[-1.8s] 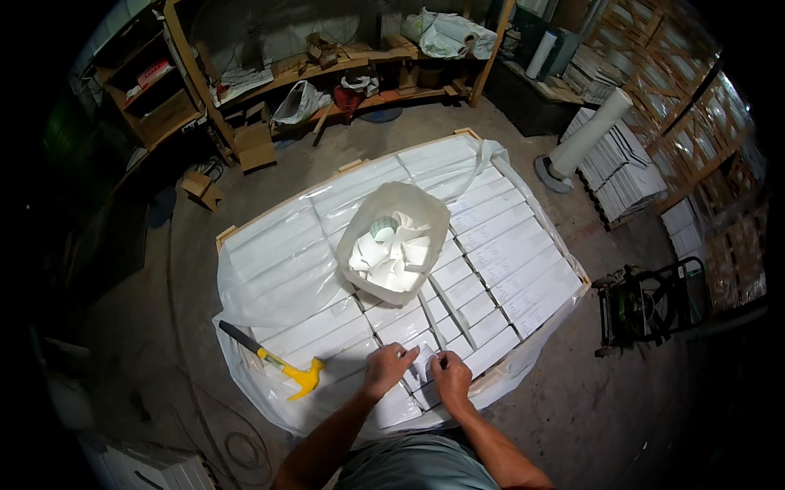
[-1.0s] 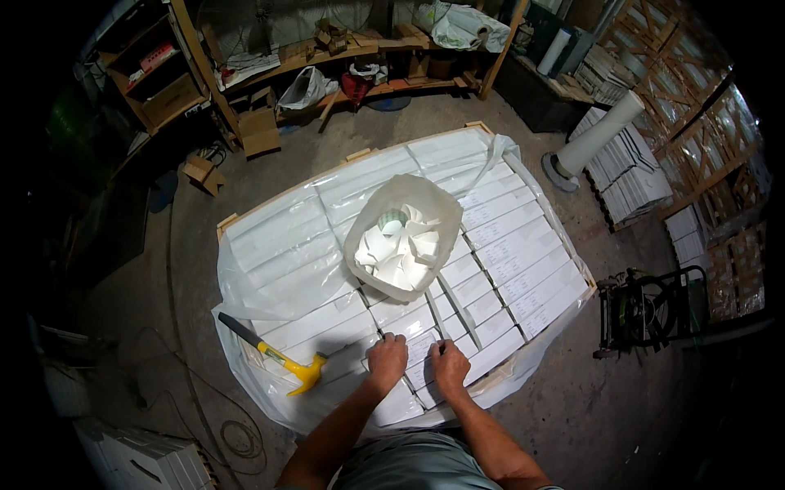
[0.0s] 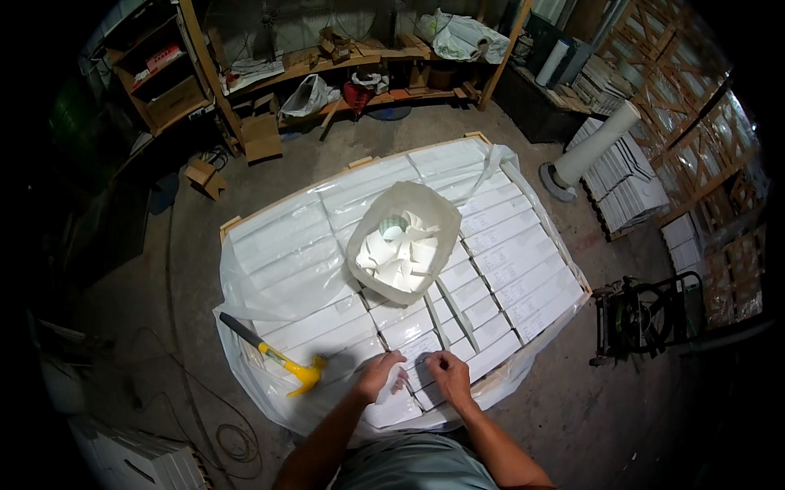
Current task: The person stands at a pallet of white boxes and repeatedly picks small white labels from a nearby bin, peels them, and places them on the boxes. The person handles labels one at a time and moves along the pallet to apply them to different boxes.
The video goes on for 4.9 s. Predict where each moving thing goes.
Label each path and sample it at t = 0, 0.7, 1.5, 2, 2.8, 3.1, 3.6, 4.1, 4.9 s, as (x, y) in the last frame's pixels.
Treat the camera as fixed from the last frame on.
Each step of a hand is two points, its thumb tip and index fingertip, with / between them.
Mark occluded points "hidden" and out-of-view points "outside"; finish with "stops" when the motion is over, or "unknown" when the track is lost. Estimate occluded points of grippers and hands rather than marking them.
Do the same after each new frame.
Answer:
stack of white labels: (390, 381) (400, 404) (394, 407) (396, 412) (396, 413) (396, 413) (400, 414) (398, 412) hidden
left hand: (398, 354)/(405, 364) (407, 367)/(425, 386) (407, 382)/(415, 382) (419, 384)/(427, 385) unknown
right hand: (428, 360)/(432, 359) (421, 389)/(423, 391) (446, 374)/(441, 376) (436, 381)/(429, 381) (432, 381)/(427, 383) (428, 384)/(426, 386) (426, 387)/(430, 385) (425, 381)/(428, 379) (428, 367)/(428, 369)

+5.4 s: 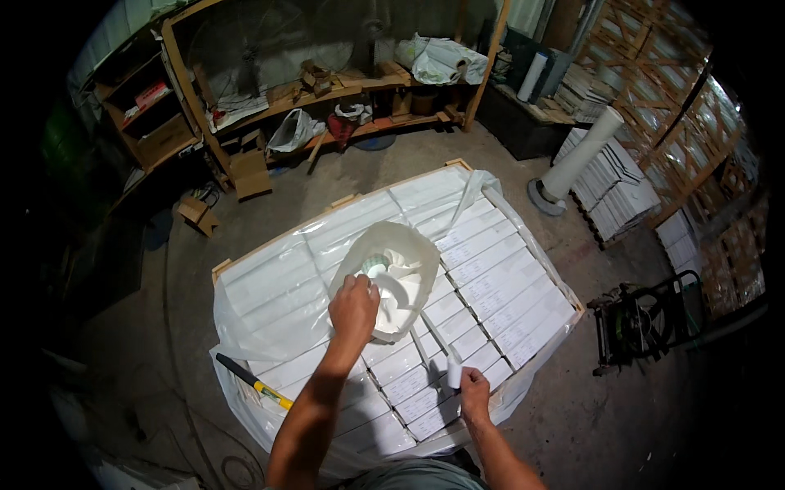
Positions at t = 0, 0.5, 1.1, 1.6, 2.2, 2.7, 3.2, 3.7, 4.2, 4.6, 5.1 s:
stack of white labels: hidden hidden (391, 362) hidden hidden (348, 393) (376, 419) (401, 432) (403, 443) (366, 460) (352, 471)
white adhesive label: (454, 370) (423, 385) (403, 367) (401, 381) (401, 387) (400, 386) (395, 367) stops
label backing paper strip: (391, 287) (378, 311) hidden hidden hidden hidden hidden hidden hidden hidden hidden
left hand: (373, 290)/(367, 288) (387, 352)/(388, 351) (395, 369)/(382, 375) (380, 370)/(379, 370) (383, 370)/(378, 370) (379, 370)/(371, 370) (368, 379)/(397, 394) (388, 404)/(415, 411) (385, 415)/(416, 426) (356, 432)/(382, 442) (357, 445)/(368, 448)
right hand: (461, 371)/(456, 373) (435, 382)/(436, 385) (416, 370)/(420, 366) (417, 364)/(420, 363) (414, 364)/(420, 364) (422, 363)/(428, 359) (386, 402)/(390, 398) (408, 412)/(408, 411) (409, 424)/(410, 423) (379, 442)/(379, 436) (379, 443)/(381, 444)

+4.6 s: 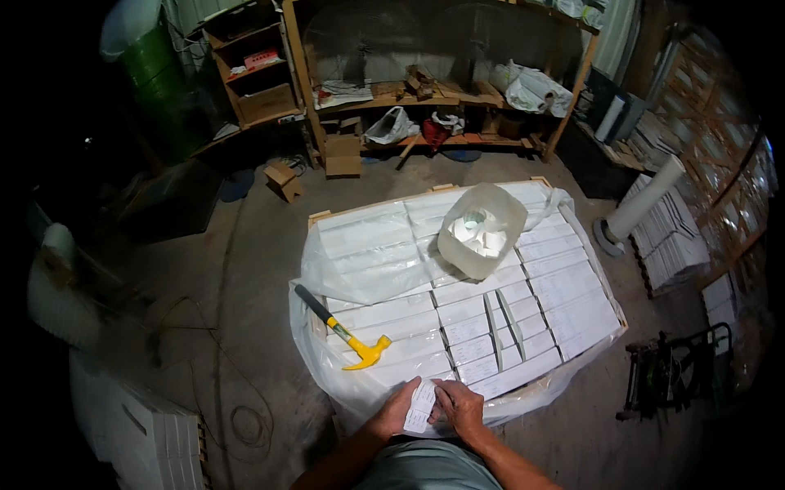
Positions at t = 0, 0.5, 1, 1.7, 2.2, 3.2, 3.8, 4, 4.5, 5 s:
stack of white labels: (420, 407) (400, 419) (412, 418) (381, 415) (393, 411) hidden hidden hidden (451, 314) hidden
white adhesive label: hidden (419, 402) (418, 398) (390, 401) (402, 400) (427, 372) (509, 310) (493, 317) (465, 316) (456, 318)
label backing paper strip: hidden hidden hidden hidden hidden hidden (464, 267) (476, 239) (474, 248) hidden
left hand: (418, 378)/(439, 393) (416, 391)/(423, 398) (422, 395)/(427, 395) (393, 403)/(391, 398) (405, 396)/(408, 398) (414, 357)/(419, 356) (456, 252)/(452, 252) (471, 220)/(466, 217) (453, 319)/(443, 322) (443, 315)/(439, 317)
right hand: (441, 387)/(442, 382) (440, 390)/(438, 394) (434, 390)/(428, 392) (400, 397)/(401, 398) (422, 395)/(423, 395) (432, 359)/(426, 361) (516, 316)/(510, 319) (502, 321)/(498, 324) (475, 317)/(477, 321) (474, 316)/(476, 321)

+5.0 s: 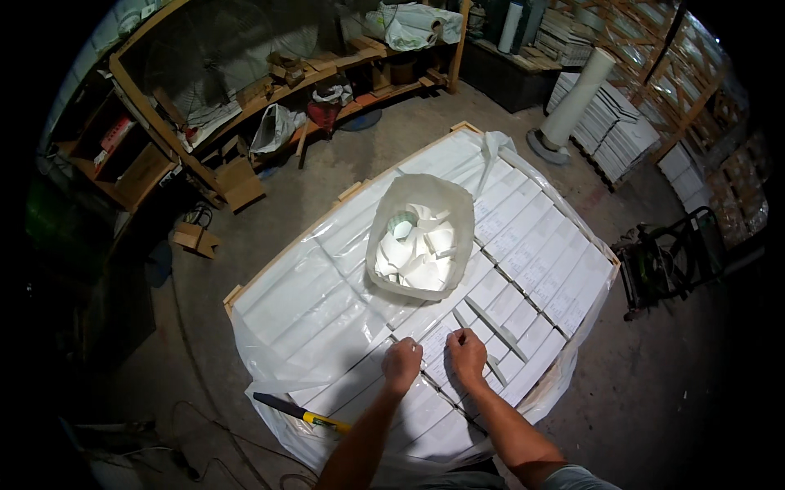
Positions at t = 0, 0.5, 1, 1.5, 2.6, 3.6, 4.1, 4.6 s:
stack of white labels: hidden hidden hidden (407, 426) (417, 447) stops
white adhesive label: hidden hidden hidden hidden (427, 409) (419, 431) stops
left hand: (418, 347)/(414, 349) (419, 351)/(413, 352) (411, 358)/(405, 359) (395, 386)/(432, 400) (409, 410)/(437, 415) (421, 426)/(428, 419) (421, 427)/(426, 421) (419, 424)/(421, 420)
right hand: (453, 336)/(457, 337) (450, 338)/(456, 338) (454, 336)/(460, 335) (418, 415)/(421, 410) (449, 395)/(447, 395) (435, 420)/(429, 420) stops

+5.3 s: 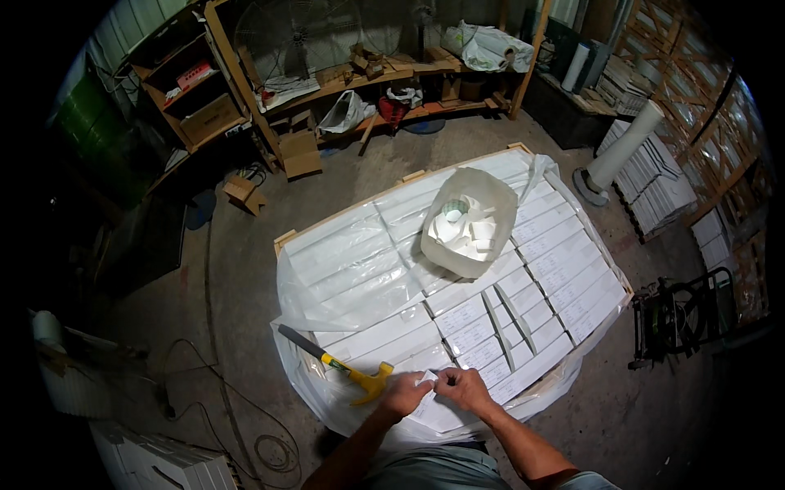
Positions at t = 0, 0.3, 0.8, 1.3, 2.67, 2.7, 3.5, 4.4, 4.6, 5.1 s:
stack of white labels: hidden hidden hidden hidden (440, 317) (440, 316) hidden (404, 351) (405, 388) (394, 422)
white adhesive label: (428, 385) (430, 383) (426, 383) (450, 374) (451, 325) (451, 324) (447, 304) (458, 312) stops
left hand: (434, 384)/(423, 376) (434, 378)/(427, 374) (428, 377)/(424, 380) (439, 363)/(440, 362) (438, 323)/(432, 326) (437, 322)/(432, 324) (438, 301)/(433, 300) (412, 322)/(424, 334) (404, 354)/(428, 367) (406, 425)/(394, 411)
right hand: (437, 383)/(440, 382) (441, 378)/(442, 377) (438, 376)/(439, 374) (447, 360)/(445, 362) (468, 317)/(469, 321) (468, 315)/(468, 320) (466, 298)/(469, 303) (452, 325)/(451, 327) (423, 372)/(422, 368) (364, 382)/(368, 374)

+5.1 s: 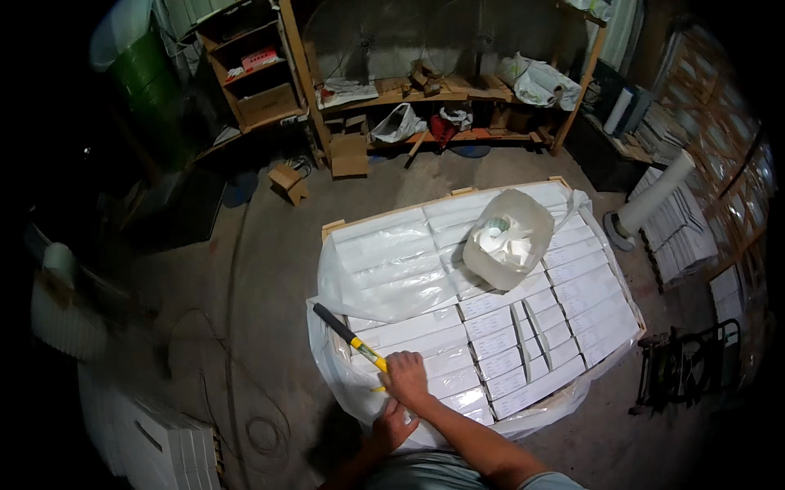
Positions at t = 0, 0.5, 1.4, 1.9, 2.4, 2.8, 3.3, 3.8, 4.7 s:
yellow claw hammer with black grip: (367, 353) (400, 358) (497, 354) stops
stack of white labels: (406, 416) hidden hidden hidden hidden hidden (364, 443) (374, 442) (383, 436)
translucent plastic sheet: (384, 276) (378, 279) (374, 284) (376, 286) (377, 283) (380, 283) (369, 287) stops
left hand: (417, 421)/(407, 406) (407, 433)/(403, 428) (362, 465)/(363, 462) (362, 473)/(366, 469) (357, 464)/(363, 461) (347, 438)/(355, 439) (379, 409)/(399, 436) (385, 418)/(402, 437) (395, 423)/(400, 425)
right hand: (386, 372)/(392, 365) (422, 375)/(426, 371) (418, 468)/(414, 460) (407, 471)/(407, 459) (404, 476)/(403, 471) (426, 456)/(427, 457) (384, 441)/(392, 435) (395, 436)/(395, 436) (405, 431)/(402, 430)

